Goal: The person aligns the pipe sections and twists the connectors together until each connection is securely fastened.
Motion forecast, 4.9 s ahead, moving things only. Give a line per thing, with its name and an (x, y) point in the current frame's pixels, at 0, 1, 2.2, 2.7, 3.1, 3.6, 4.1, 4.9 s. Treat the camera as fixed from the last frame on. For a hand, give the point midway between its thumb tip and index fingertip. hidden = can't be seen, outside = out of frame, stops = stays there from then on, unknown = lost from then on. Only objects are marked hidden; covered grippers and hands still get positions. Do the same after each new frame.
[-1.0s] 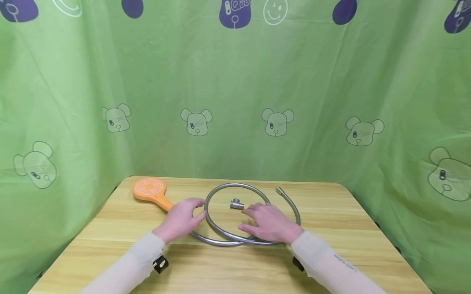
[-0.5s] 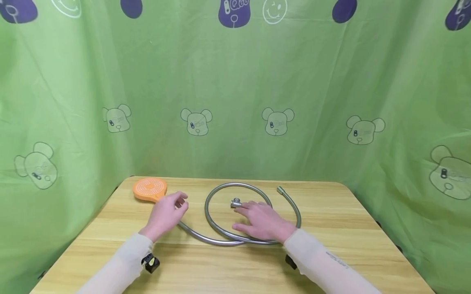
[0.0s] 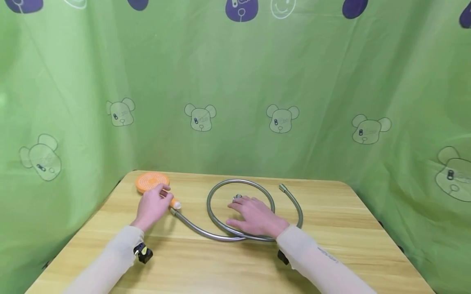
left hand: (184, 191) (171, 189) (176, 188) stops
right hand: (239, 212) (223, 212) (201, 212) (200, 221) stops

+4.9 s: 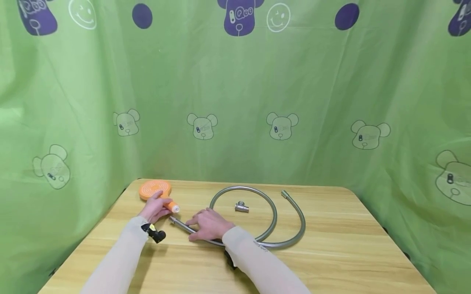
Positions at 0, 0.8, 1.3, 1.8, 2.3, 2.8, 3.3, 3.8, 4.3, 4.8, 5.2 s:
orange shower head: (158, 192) (157, 191) (154, 188) (155, 185) (155, 185) (153, 183) (153, 184) (151, 184) (150, 184) stops
right hand: (199, 229) (198, 229) (197, 226) (199, 225) (198, 221) (192, 212) (191, 206) stops

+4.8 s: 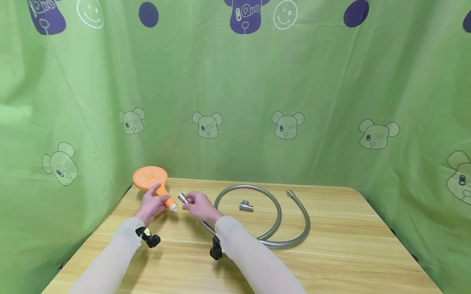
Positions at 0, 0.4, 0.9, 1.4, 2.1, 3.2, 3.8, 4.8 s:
orange shower head: (154, 181) (153, 181) (151, 180) (150, 177) (147, 171) (148, 167) stops
left hand: (177, 189) (176, 190) (175, 188) (174, 185) (174, 179) stops

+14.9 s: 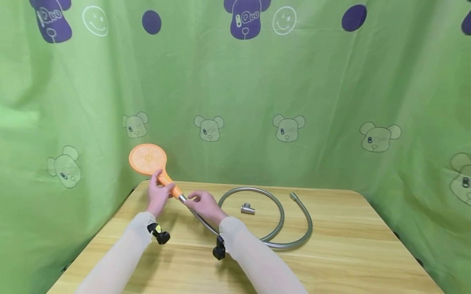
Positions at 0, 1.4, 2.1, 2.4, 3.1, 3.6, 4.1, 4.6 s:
orange shower head: (152, 165) (155, 175) (157, 182) (157, 185) (159, 191) stops
left hand: (181, 176) (182, 184) (183, 190) (183, 192) (184, 196) (184, 198) (183, 196) (185, 189)
right hand: (198, 200) (228, 200) (236, 201) (238, 201) stops

